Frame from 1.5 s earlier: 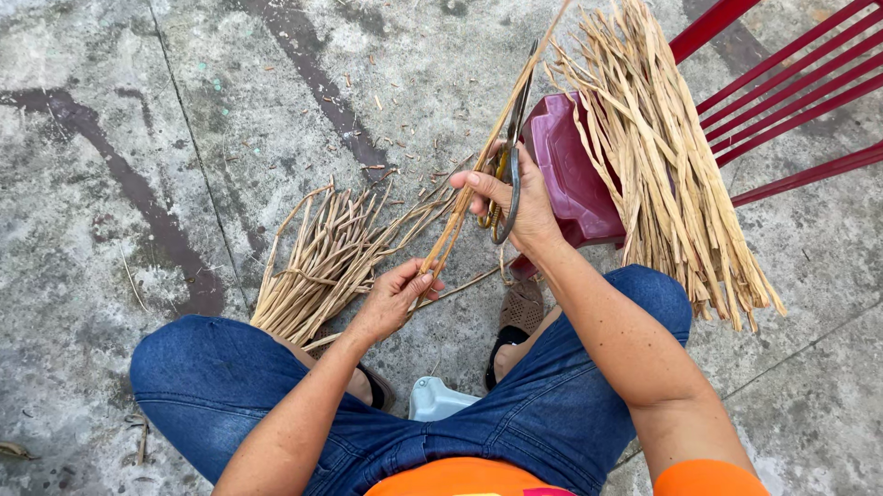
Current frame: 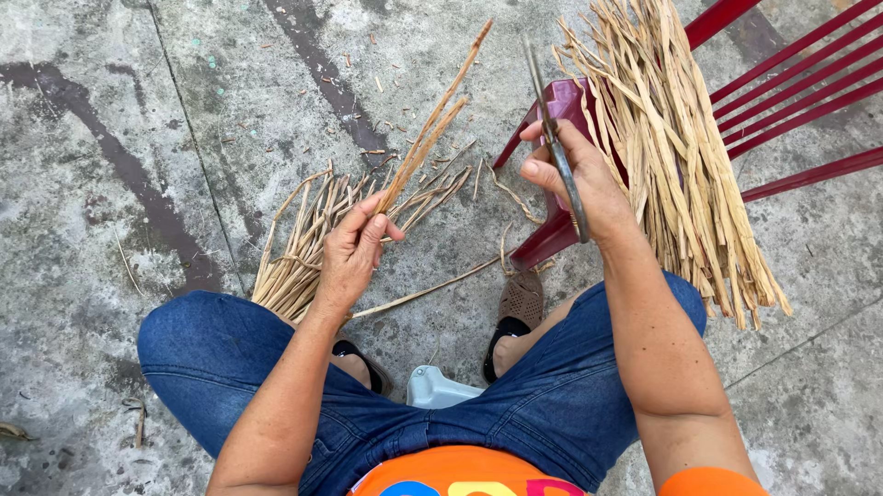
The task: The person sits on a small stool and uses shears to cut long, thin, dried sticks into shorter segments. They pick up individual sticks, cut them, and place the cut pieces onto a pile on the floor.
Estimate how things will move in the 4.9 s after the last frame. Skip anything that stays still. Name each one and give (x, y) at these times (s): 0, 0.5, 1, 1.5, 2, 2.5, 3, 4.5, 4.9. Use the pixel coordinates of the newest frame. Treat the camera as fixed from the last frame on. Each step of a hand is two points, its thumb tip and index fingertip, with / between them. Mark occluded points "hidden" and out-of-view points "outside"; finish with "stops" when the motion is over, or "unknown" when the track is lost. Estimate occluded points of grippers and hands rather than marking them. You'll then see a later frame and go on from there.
dark metal shears: (552, 139) (544, 147) (501, 164) (495, 164) (492, 164) (464, 197) (593, 116) (668, 98) (641, 96)
pair of brown dried stalks: (407, 168) (422, 195) (404, 191) (405, 196) (387, 193) (327, 141) hidden hidden hidden
small bunch of pale dried stalks: (421, 204) (421, 204) (421, 204) (421, 204) (421, 204) (421, 204) (421, 204) (405, 234) (390, 214)
left hand: (385, 219)/(389, 192) (395, 230)/(402, 206) (392, 220)/(408, 219) (389, 218)/(409, 223) (376, 213)/(395, 218) (331, 158)/(356, 151) (373, 88)/(374, 56) (353, 275)/(346, 269) (367, 235)/(361, 227)
right hand: (520, 168)/(526, 138) (516, 174)/(523, 155) (472, 189)/(478, 164) (470, 196)/(481, 166) (470, 197)/(479, 171) (439, 231)/(442, 193) (592, 137)/(599, 119) (637, 130)/(662, 84) (616, 133)/(642, 80)

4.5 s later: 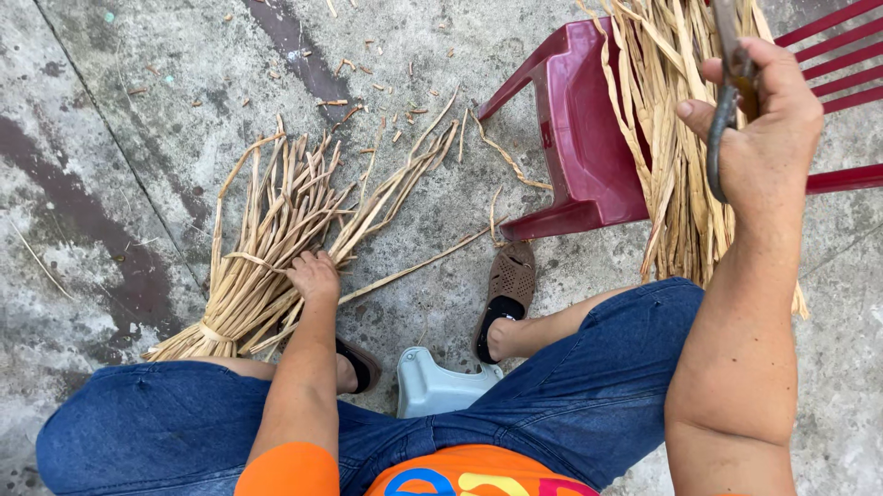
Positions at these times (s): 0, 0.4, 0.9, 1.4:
dark metal shears: (733, 72) (697, 67) (656, 67) (548, 121)
small bunch of pale dried stalks: (379, 200) (361, 187) (332, 128) (320, 148)
left hand: (325, 258)/(315, 249) (338, 218)/(329, 207) (340, 188)/(354, 193) (387, 229)/(378, 213)
right hand: (682, 111)/(729, 52) (655, 114)/(703, 46) (606, 112)/(632, 58) (512, 166)/(511, 120)

